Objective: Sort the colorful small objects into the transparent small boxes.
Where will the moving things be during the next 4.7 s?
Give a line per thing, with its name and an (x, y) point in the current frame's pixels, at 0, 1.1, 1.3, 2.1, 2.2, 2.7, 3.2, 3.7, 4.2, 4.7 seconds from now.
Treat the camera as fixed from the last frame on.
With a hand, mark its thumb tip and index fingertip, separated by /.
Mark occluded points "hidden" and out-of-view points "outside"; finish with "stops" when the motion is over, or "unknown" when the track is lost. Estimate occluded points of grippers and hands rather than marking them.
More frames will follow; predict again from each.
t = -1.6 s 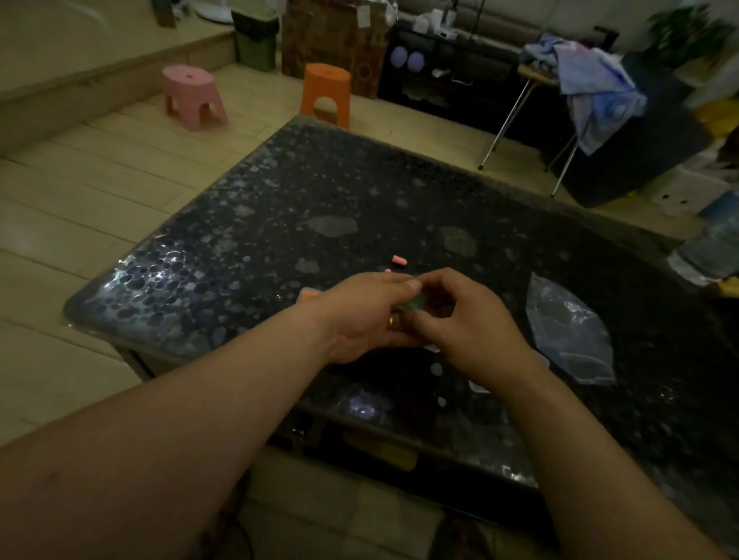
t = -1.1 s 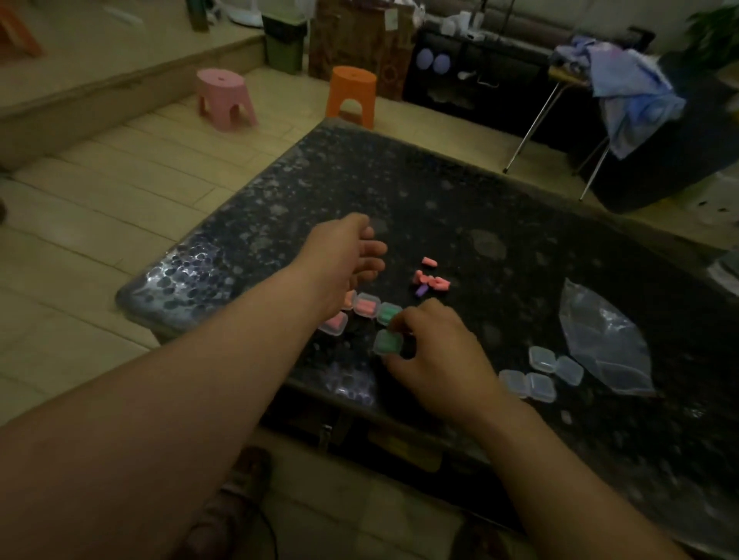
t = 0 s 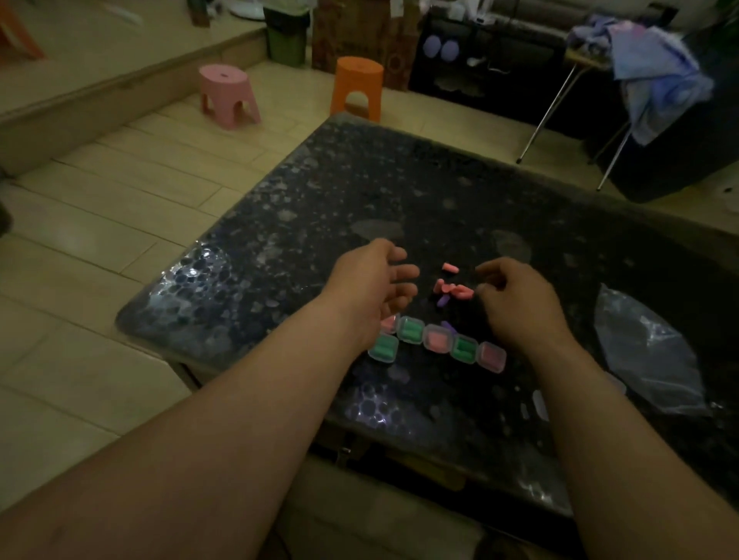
small clear plastic box: hidden (552, 284) (491, 291) (490, 293) (490, 293) (498, 296) (494, 310) (474, 313) (424, 276) (404, 263)
purple foam earplug: (448, 328) (448, 328) (448, 328) (448, 328) (448, 328) (448, 328) (448, 328) (448, 328) (448, 328) (458, 311)
left hand: (392, 253)/(405, 257) (453, 270)/(463, 279) (475, 277)/(488, 287) (474, 258)/(484, 301) (474, 258)/(486, 305) (501, 306)/(499, 281) (491, 320)/(480, 301) (470, 324)/(481, 319) (415, 256)/(440, 289) (399, 251)/(424, 273)
right hand: (484, 284)/(481, 265) (535, 273)/(536, 264) (481, 294)/(476, 270) (475, 310)/(473, 273) (475, 307)/(473, 269) (503, 267)/(472, 304) (495, 299)/(485, 299) (488, 276)/(470, 275) (470, 253)/(452, 256) (442, 318)/(449, 329)

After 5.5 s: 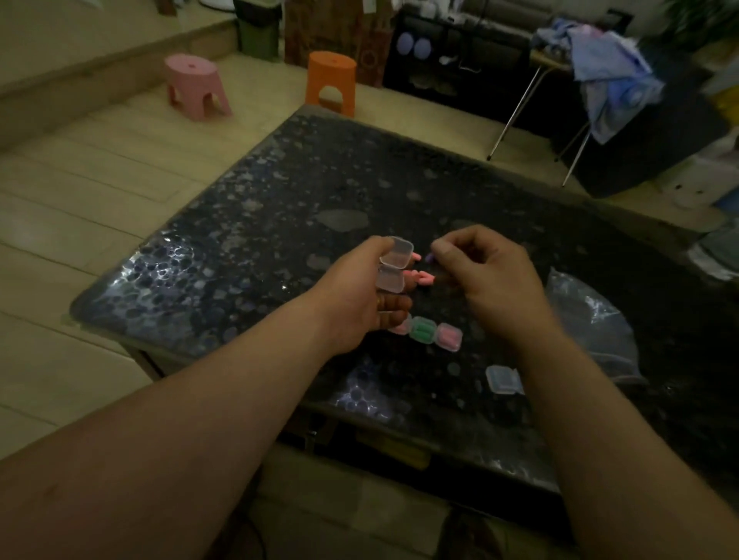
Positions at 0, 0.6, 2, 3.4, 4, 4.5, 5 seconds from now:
small clear plastic box: (394, 266) (397, 269) (369, 261) (388, 261) (390, 264) (388, 268) (398, 305)
purple foam earplug: (428, 257) (390, 277) (366, 267) (386, 268) (389, 269) hidden hidden
left hand: (393, 245)/(414, 265) (401, 260)/(426, 267) (359, 244)/(388, 264) (384, 247)/(413, 259) (379, 234)/(411, 260) (385, 232)/(400, 249) (343, 208)/(364, 236)
right hand: (439, 243)/(435, 245) (395, 278)/(400, 279) (412, 295)/(422, 294) (404, 267)/(409, 241) (386, 289)/(392, 251) (391, 284)/(392, 269) (387, 310)/(393, 287)

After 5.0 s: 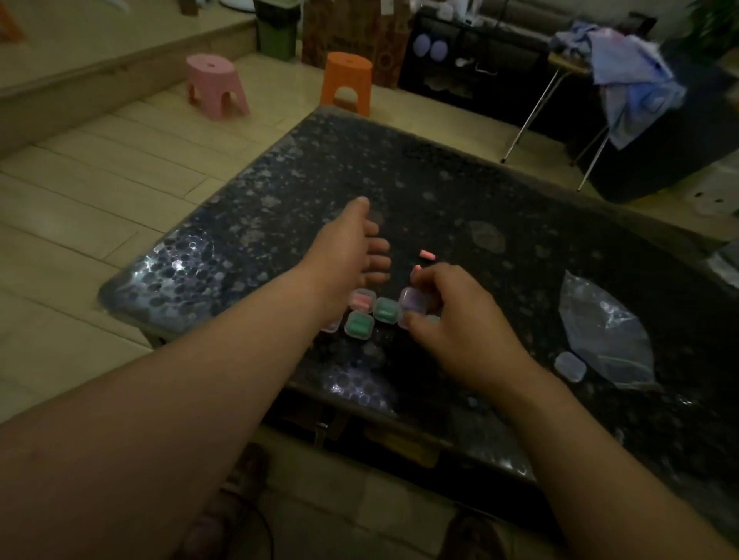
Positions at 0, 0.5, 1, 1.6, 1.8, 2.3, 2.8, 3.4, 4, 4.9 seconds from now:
small clear plastic box: (415, 303) (387, 334) stops
small clear plastic box: (512, 380) (512, 380) (512, 380) (515, 360) (497, 313) (471, 299) (461, 298) (409, 269) (383, 261) (424, 276)
left hand: (364, 205)/(383, 233) (359, 205)/(380, 234) (404, 242)/(419, 249) (439, 270)/(447, 280) (460, 294)/(465, 302) (470, 301)/(467, 302) (451, 289)/(449, 291) (414, 244)/(431, 272) (387, 243)/(406, 265) (428, 260)/(454, 268)
right hand: (404, 306)/(410, 285) (377, 335)/(382, 312) (518, 300)/(515, 292) (497, 369)/(491, 339) (478, 325)/(483, 295) (470, 289)/(462, 284) (470, 287)/(455, 281) (468, 245)/(451, 240) (448, 287)/(444, 272) (440, 265)/(440, 259)

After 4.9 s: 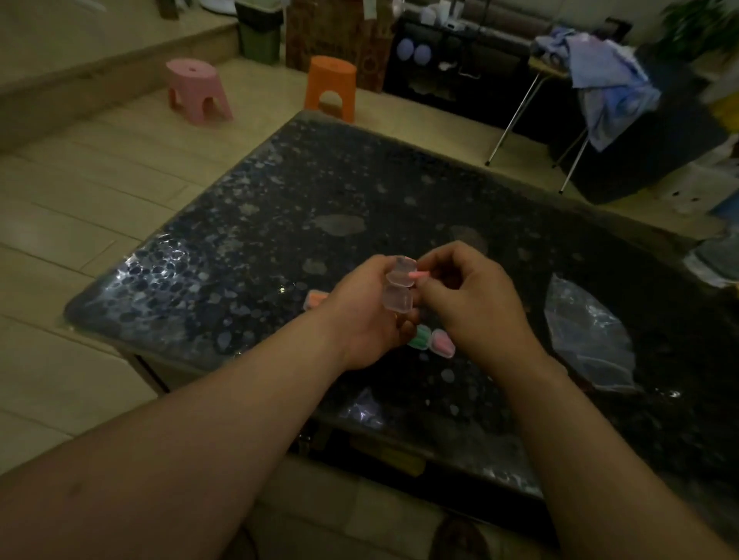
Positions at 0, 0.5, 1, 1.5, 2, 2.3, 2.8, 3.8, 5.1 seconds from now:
small clear plastic box: (400, 286) (396, 279) (365, 269) (368, 271) (379, 271) (381, 272) (382, 273) (409, 351) (398, 355)
pink foam earplug: (418, 275) (390, 289) (366, 276) (369, 278) (374, 277) (380, 278) hidden hidden hidden
pink foam earplug: (402, 290) (402, 290) (402, 290) (412, 274) (377, 285) (378, 287) hidden hidden hidden
left hand: (407, 268)/(433, 275) (406, 266)/(427, 267) (366, 254)/(392, 269) (370, 256)/(391, 272) (383, 256)/(404, 262) (379, 255)/(406, 263) (367, 242)/(406, 273) (366, 218)/(386, 248) (438, 263)/(451, 297)
right hand: (417, 273)/(418, 267) (388, 286)/(392, 281) (433, 279)/(434, 273) (414, 272)/(418, 271) (376, 287)/(379, 281) (373, 287)/(387, 262) (379, 291)/(378, 261) (400, 356)/(407, 340) (535, 353)/(532, 337)

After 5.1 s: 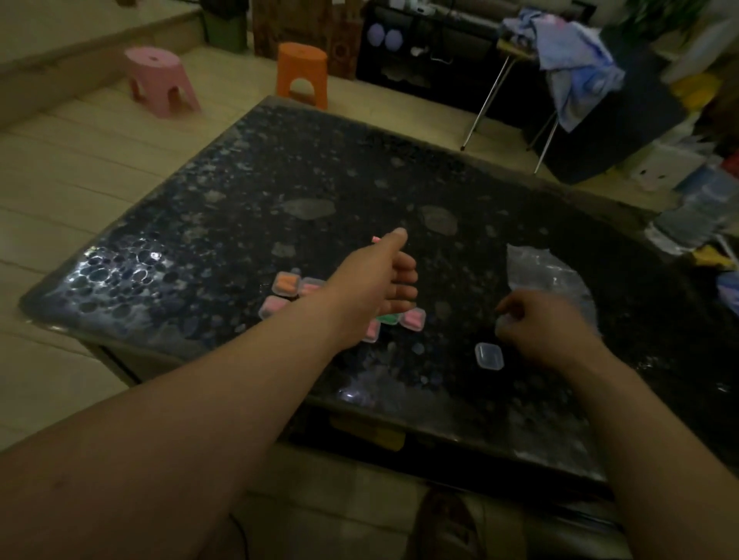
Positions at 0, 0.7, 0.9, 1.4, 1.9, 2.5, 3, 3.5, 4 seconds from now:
small clear plastic box: (506, 324) (413, 271) (408, 274) (404, 270) (407, 270) (402, 258) (412, 269) (405, 275) (376, 280)
left hand: (400, 238)/(415, 271) (422, 280)/(413, 280) (421, 287)/(411, 280) (416, 287)/(407, 282) (414, 265)/(409, 276) (403, 245)/(417, 274) (417, 275)/(415, 264) (405, 274)/(400, 265) (389, 261)/(407, 277)
right hand: (501, 323)/(497, 308) (425, 263)/(415, 255) (417, 271)/(412, 264) (410, 269)/(406, 265) (426, 268)/(406, 257) (402, 277)/(405, 250) (422, 262)/(417, 265) (412, 270)/(412, 265) (400, 255)/(382, 252)

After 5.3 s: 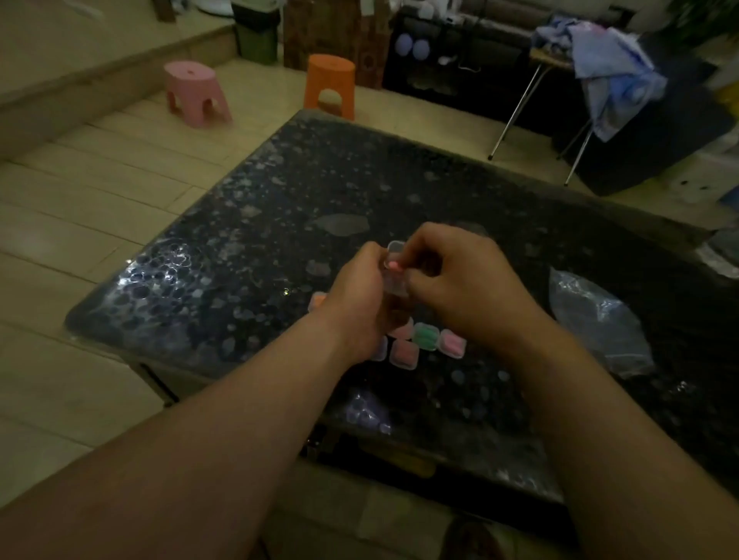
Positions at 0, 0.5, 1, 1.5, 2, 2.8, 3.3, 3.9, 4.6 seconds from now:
small clear plastic box: (396, 269) (392, 264) (379, 260) (387, 267) (410, 271) (409, 272) (415, 278) (439, 302) (430, 359)
pink foam earplug: (394, 266) (392, 273) (379, 270) (386, 277) (404, 279) hidden hidden hidden hidden
pink foam earplug: hidden hidden (418, 282) (431, 270) (408, 288) hidden hidden hidden hidden
left hand: (389, 260)/(410, 270) (390, 256)/(412, 260) (383, 258)/(399, 258) (388, 263)/(409, 266) (406, 264)/(433, 273) (397, 247)/(419, 267) (412, 261)/(412, 273) (437, 285)/(455, 296) (383, 261)/(394, 264)
right hand: (401, 271)/(399, 262) (410, 252)/(406, 250) (418, 280)/(426, 282) (435, 269)/(438, 272) (412, 288)/(416, 285) (412, 289)/(417, 270) (416, 287)/(418, 277) (430, 309)/(443, 288) (422, 371)/(421, 334)

